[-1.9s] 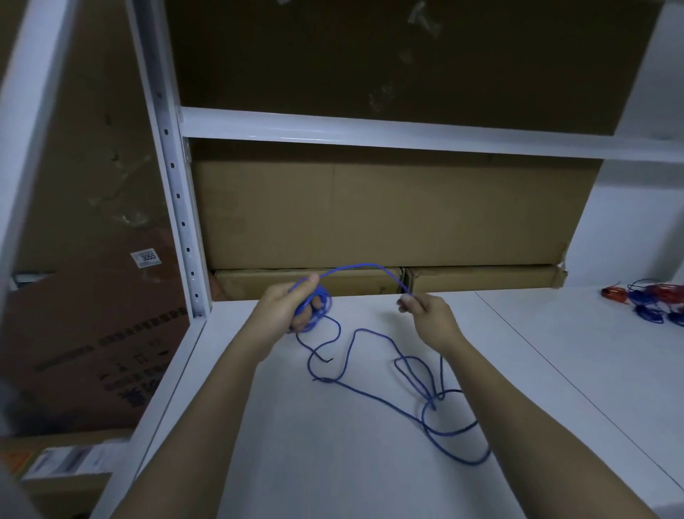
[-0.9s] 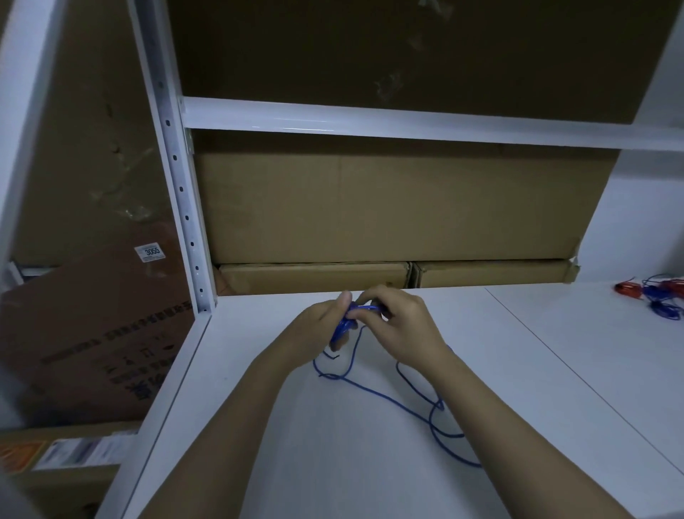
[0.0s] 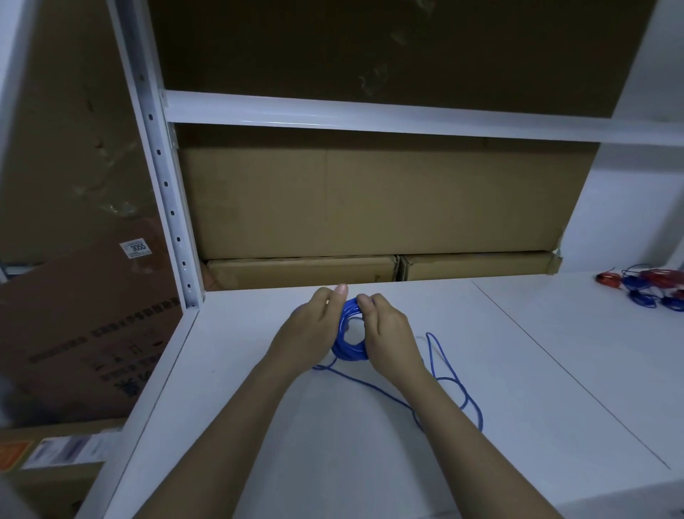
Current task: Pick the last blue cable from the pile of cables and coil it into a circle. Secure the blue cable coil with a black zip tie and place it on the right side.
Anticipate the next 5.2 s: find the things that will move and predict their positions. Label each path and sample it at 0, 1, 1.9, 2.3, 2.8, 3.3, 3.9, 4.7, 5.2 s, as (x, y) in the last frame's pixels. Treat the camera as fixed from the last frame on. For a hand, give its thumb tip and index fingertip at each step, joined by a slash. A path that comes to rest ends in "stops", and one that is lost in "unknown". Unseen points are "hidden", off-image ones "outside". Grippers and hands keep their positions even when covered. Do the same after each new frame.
blue cable: (351, 331) outside outside outside outside outside outside outside outside
left hand: (343, 286)/(349, 304) outside outside outside outside outside outside outside outside
right hand: (363, 295)/(357, 316) outside outside outside outside outside outside outside outside

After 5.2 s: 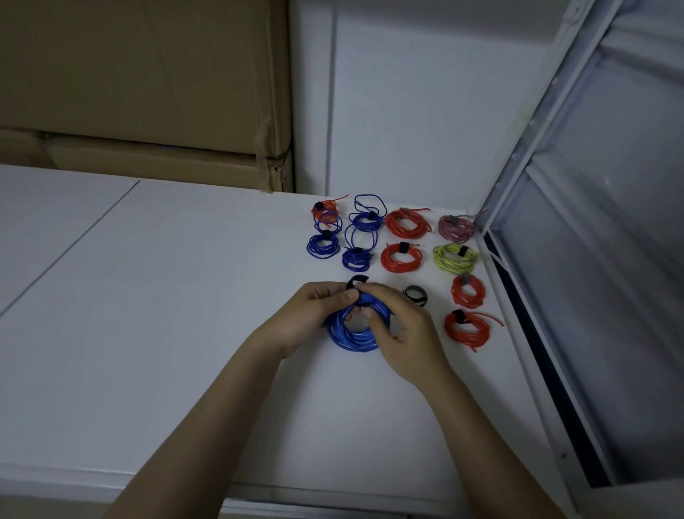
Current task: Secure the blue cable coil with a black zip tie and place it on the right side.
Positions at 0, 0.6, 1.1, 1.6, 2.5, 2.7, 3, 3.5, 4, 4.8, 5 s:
blue cable: (356, 323) (361, 335) (373, 337) (371, 341) (368, 343) (367, 343) (375, 341) (375, 340) (366, 338) (359, 331) (360, 325)
black cable tie strap: (357, 281) (369, 289) (379, 287) (376, 304) (377, 300) (374, 298) (377, 295) (377, 297) (372, 304) (363, 296) (366, 295)
left hand: (356, 293)/(367, 303) (361, 306)/(371, 300) (369, 312)/(371, 296) (370, 317)/(374, 311) (366, 321)/(374, 304) (367, 317)/(370, 308) (370, 319)/(372, 310) (369, 316)/(372, 304) (363, 310)/(361, 306) (357, 297)/(365, 289) (362, 301)/(362, 284)
right hand: (367, 305)/(358, 279) (362, 304)/(367, 296) (372, 308)/(381, 287) (372, 312)/(372, 293) (384, 288)/(379, 288) (385, 290)/(380, 290) (382, 287)/(381, 290) (386, 288)/(394, 296) (382, 292)/(378, 297) (375, 305)/(368, 285) (376, 304)/(373, 289)

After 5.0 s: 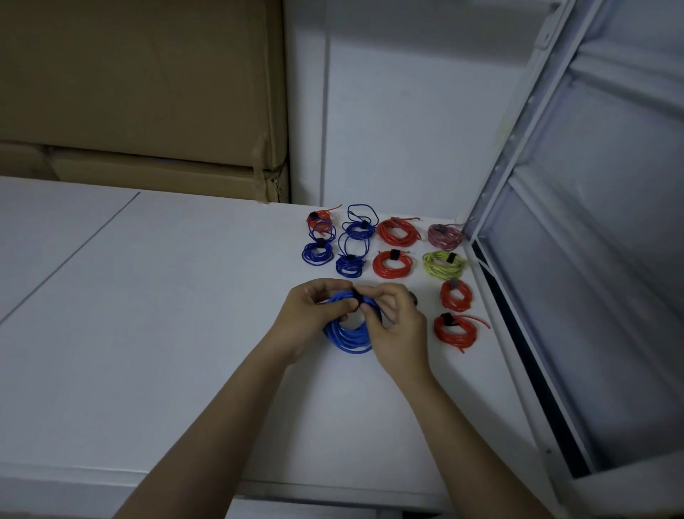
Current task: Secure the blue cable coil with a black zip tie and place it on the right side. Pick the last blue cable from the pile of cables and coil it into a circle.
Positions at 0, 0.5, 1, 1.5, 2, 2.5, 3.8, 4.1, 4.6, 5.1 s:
blue cable: (352, 325) (354, 309) (338, 311) hidden hidden hidden hidden hidden hidden hidden
black cable tie strap: (357, 296) (345, 287) (342, 297) hidden hidden hidden hidden hidden hidden hidden
left hand: (354, 304)/(354, 288) (345, 285)/(347, 285) (279, 260)/(270, 246) (206, 258)/(202, 240) outside outside outside outside outside outside
right hand: (367, 307)/(364, 291) (390, 301)/(382, 279) (357, 272)/(346, 263) (314, 271)/(303, 260) outside outside outside outside outside outside

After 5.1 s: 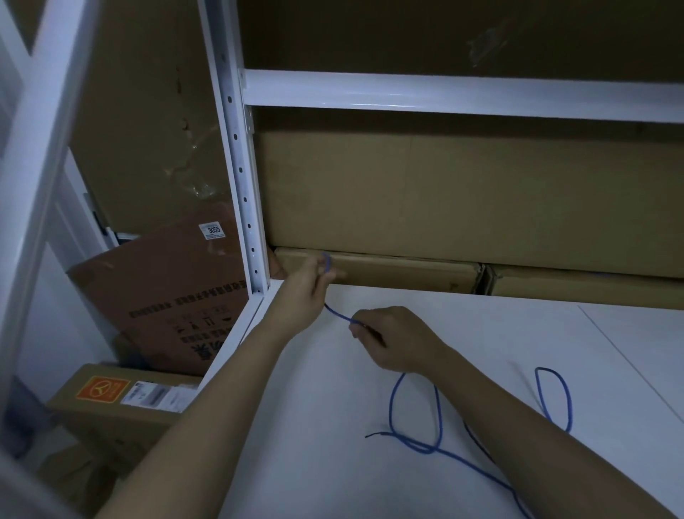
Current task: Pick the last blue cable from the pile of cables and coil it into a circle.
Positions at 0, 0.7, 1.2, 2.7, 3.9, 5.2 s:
blue cable: (417, 423) (426, 400) (412, 402) (446, 376) (460, 415) (434, 411)
left hand: (330, 268)/(330, 265) (336, 272)/(356, 276) (340, 280)/(340, 280) (345, 278)/(360, 306) (361, 294)/(371, 320) (330, 253)/(349, 262)
right hand: (353, 321)/(360, 334) (358, 280)/(344, 286) (351, 330)/(346, 343) (397, 273)/(403, 298) (395, 294)/(395, 300) (383, 316)/(373, 335)

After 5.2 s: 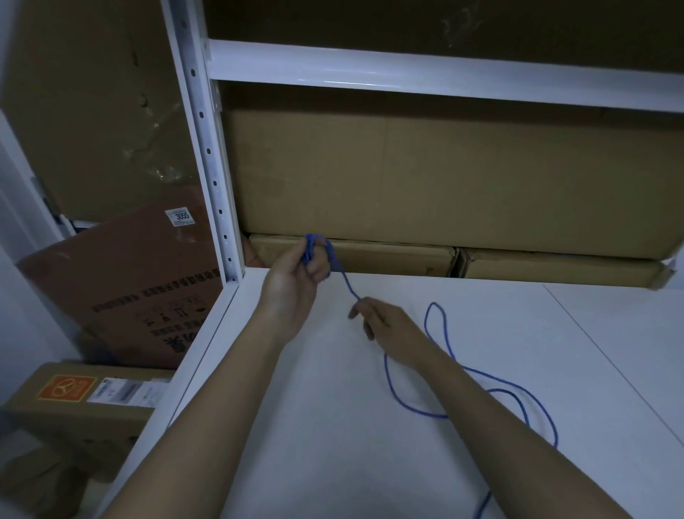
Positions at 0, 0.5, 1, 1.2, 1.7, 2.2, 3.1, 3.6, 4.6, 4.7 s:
blue cable: (411, 391) (461, 357) (336, 282) (313, 254) (328, 306) (352, 325) (353, 348) (323, 273) (326, 323) (332, 312)
left hand: (306, 238)/(326, 246) (341, 279)/(337, 301) (318, 253)/(341, 280) (296, 239)/(319, 245) (344, 308)/(335, 323) (344, 283)/(353, 326) (351, 299)/(350, 348) (323, 268)/(338, 280) (333, 304)/(318, 327) (321, 283)/(321, 314)
right hand: (361, 301)/(351, 320) (329, 340)/(338, 343) (362, 269)/(362, 297) (355, 293)/(355, 325) (350, 344)/(348, 352) (366, 314)/(363, 328) (394, 300)/(405, 307) (351, 344)/(346, 342) (421, 267)/(411, 273) (413, 253)/(405, 257)

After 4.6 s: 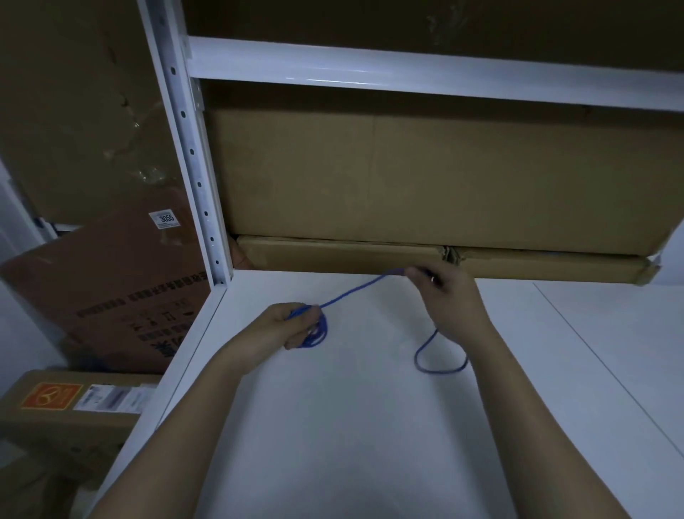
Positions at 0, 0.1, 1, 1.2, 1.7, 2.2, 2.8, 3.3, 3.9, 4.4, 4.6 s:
blue cable: (313, 326) (319, 315) (311, 334) (316, 340) (322, 335) (292, 308) (288, 298) (326, 320) (310, 301) (325, 299) (333, 298)
left hand: (321, 306)/(305, 331) (308, 286)/(307, 318) (331, 351)/(314, 350) (330, 353)/(318, 356) (328, 342)/(321, 355) (283, 292)/(291, 309) (278, 275)/(289, 288) (325, 315)/(332, 314) (293, 272)/(308, 295) (303, 270)/(327, 290) (306, 270)/(330, 291)
right hand: (409, 267)/(399, 274) (401, 253)/(393, 257) (344, 359)/(340, 348) (389, 318)/(365, 335) (362, 338)/(371, 307) (298, 332)/(308, 304) (342, 336)/(339, 336) (340, 335)/(335, 337) (365, 320)/(353, 321) (355, 301)/(349, 292) (348, 296)/(330, 301)

